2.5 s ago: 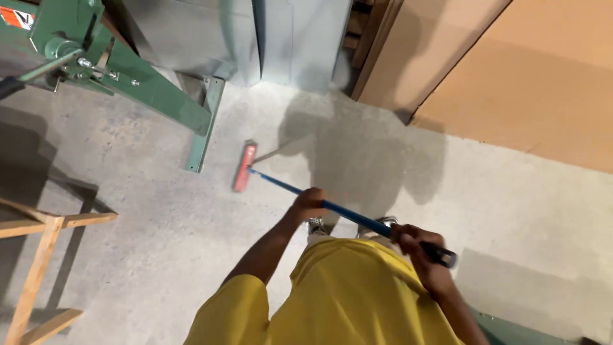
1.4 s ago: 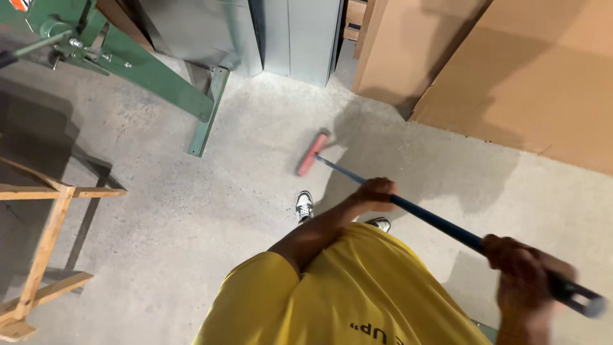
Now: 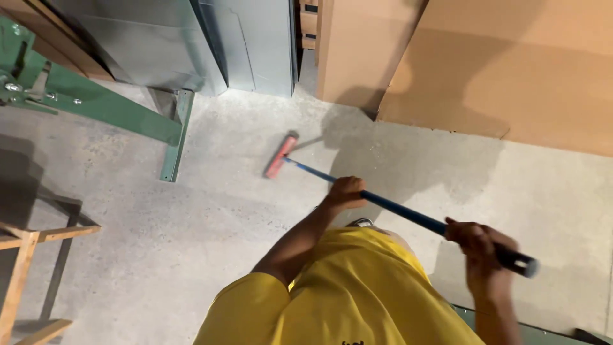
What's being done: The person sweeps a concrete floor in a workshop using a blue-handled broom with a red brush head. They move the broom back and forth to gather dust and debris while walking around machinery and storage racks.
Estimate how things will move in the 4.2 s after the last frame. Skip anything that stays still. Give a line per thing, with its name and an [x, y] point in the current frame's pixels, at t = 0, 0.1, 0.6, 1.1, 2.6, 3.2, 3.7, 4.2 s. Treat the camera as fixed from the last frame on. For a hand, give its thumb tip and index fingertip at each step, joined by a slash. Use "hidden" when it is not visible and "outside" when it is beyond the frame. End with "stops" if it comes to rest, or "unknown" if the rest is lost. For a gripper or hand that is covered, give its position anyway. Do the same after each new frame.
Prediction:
blue-handled broom with red brush head: [372, 197] [352, 190] [341, 178] [465, 207] [539, 210] [443, 181] [477, 194] [589, 236]
left hand: [367, 193]/[357, 192] [350, 189]/[343, 187] [339, 178]/[334, 178] [457, 206]/[442, 210] [508, 205]/[496, 207] [418, 179]/[416, 176] [460, 191]/[449, 192] [535, 226]/[524, 226]
right hand: [473, 228]/[464, 250] [439, 217]/[435, 240] [404, 190]/[401, 206] [584, 197]/[575, 242] outside [566, 227]/[559, 238] [612, 233]/[593, 246] outside

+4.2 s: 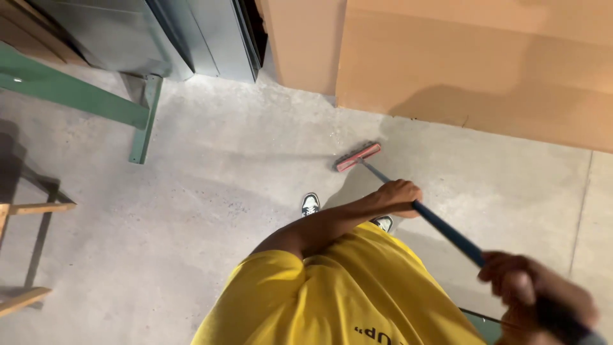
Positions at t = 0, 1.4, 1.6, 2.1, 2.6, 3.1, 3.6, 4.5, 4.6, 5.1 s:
blue-handled broom with red brush head: [424, 212] [438, 216] [380, 213] [360, 213] [462, 216] [397, 190] [449, 187] [460, 225] [449, 226] [515, 249]
left hand: [418, 208]/[406, 208] [426, 213]/[414, 217] [374, 209]/[366, 220] [355, 212]/[355, 214] [445, 208]/[434, 213] [382, 186]/[378, 188] [435, 184]/[427, 190] [428, 218]/[424, 218] [416, 217]/[415, 216] [484, 236]/[478, 240]
right hand: [514, 274]/[501, 302] [588, 280]/[588, 303] [505, 254]/[505, 272] [447, 220]/[464, 235] [592, 256]/[596, 270] [488, 243]/[488, 260] [576, 228]/[573, 251] [611, 257]/outside [586, 250]/[593, 269] outside

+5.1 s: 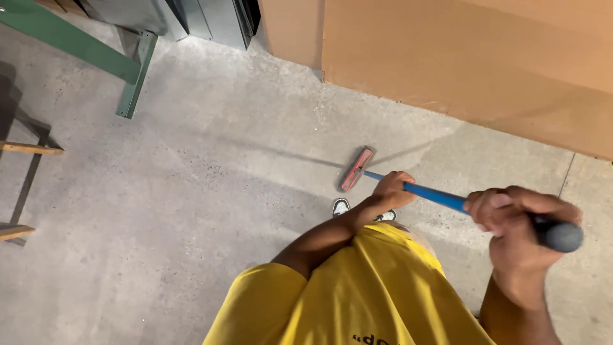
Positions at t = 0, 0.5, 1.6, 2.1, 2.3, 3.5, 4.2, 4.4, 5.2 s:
blue-handled broom with red brush head: [416, 190] [394, 165] [519, 215] [490, 188] [535, 203] [542, 207] outside [578, 220] outside
left hand: [410, 192]/[403, 195] [384, 170]/[383, 168] [479, 203]/[472, 205] [447, 179]/[445, 174] [486, 194]/[483, 192] [499, 194]/[493, 193] [551, 208]/[544, 204] [512, 201]/[509, 197] [549, 240]/[544, 240]
right hand: [498, 206]/[508, 230] [491, 214]/[495, 214] outside outside outside outside outside outside outside

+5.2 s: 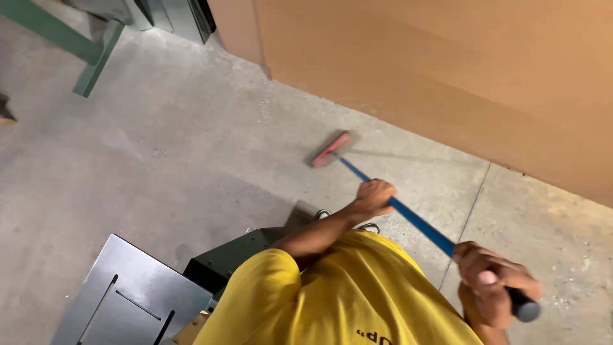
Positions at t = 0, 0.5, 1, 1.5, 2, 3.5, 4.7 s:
blue-handled broom with red brush head: [399, 207] [311, 191] [367, 195] [310, 204] [377, 222] [455, 261] [506, 258]
left hand: [387, 203]/[384, 203] [308, 187]/[309, 187] [372, 200]/[364, 202] [311, 204]/[312, 201] [362, 217]/[363, 214] [430, 254]/[426, 254] [468, 247]/[465, 245]
right hand: [477, 274]/[486, 292] [358, 217]/[359, 232] [476, 230]/[463, 246] [365, 216]/[360, 230] [462, 243]/[470, 269] [603, 327]/[589, 338] outside

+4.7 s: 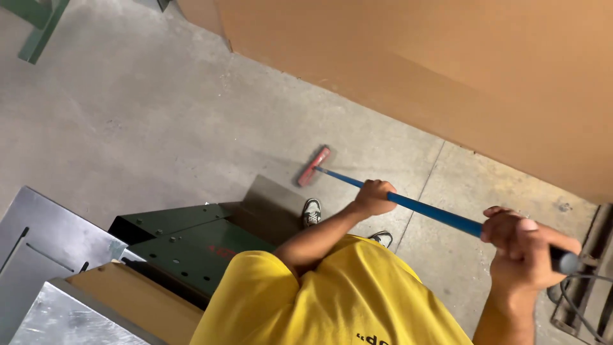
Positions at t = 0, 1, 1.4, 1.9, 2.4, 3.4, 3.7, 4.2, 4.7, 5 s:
blue-handled broom with red brush head: [399, 200] [400, 194] [488, 230] [424, 194] [429, 164] [431, 162] [466, 179] [610, 235] [489, 191] [494, 201]
left hand: [384, 201]/[380, 198] [381, 193]/[379, 194] [454, 223]/[449, 225] [397, 185]/[393, 186] [407, 162]/[403, 163] [407, 163]/[404, 162] [433, 174]/[431, 174] [549, 228]/[539, 229] [447, 186]/[443, 182] [453, 191]/[447, 189]
right hand: [520, 222]/[511, 259] [494, 228]/[486, 240] outside [529, 237]/[523, 251] [522, 181]/[521, 195] [549, 187]/[534, 203] [580, 208]/[576, 224] outside outside outside/[611, 254]

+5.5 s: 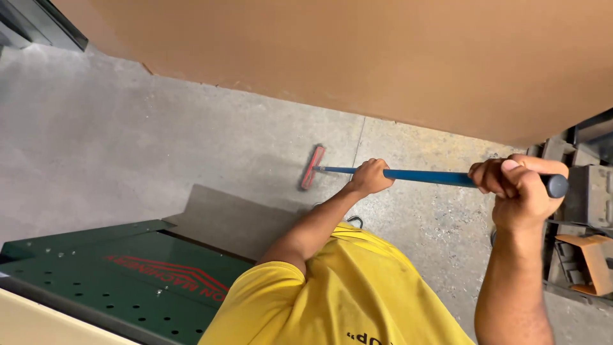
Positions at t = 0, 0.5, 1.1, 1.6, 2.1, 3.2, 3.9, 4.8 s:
blue-handled broom with red brush head: [396, 174] [317, 151] [373, 165] [377, 167] [380, 174] [434, 196] [464, 230] [439, 216]
left hand: [387, 178]/[379, 181] [313, 155]/[313, 160] [381, 177]/[374, 179] [375, 176]/[369, 179] [367, 170]/[366, 171] [409, 188]/[405, 187] [448, 225]/[442, 230] [421, 204]/[419, 199]
right hand: [505, 169]/[523, 193] [374, 159]/[373, 179] [452, 151]/[461, 178] [518, 195]/[504, 227] [444, 209]/[447, 230] [565, 239]/[550, 265] outside [539, 283]/[537, 306]

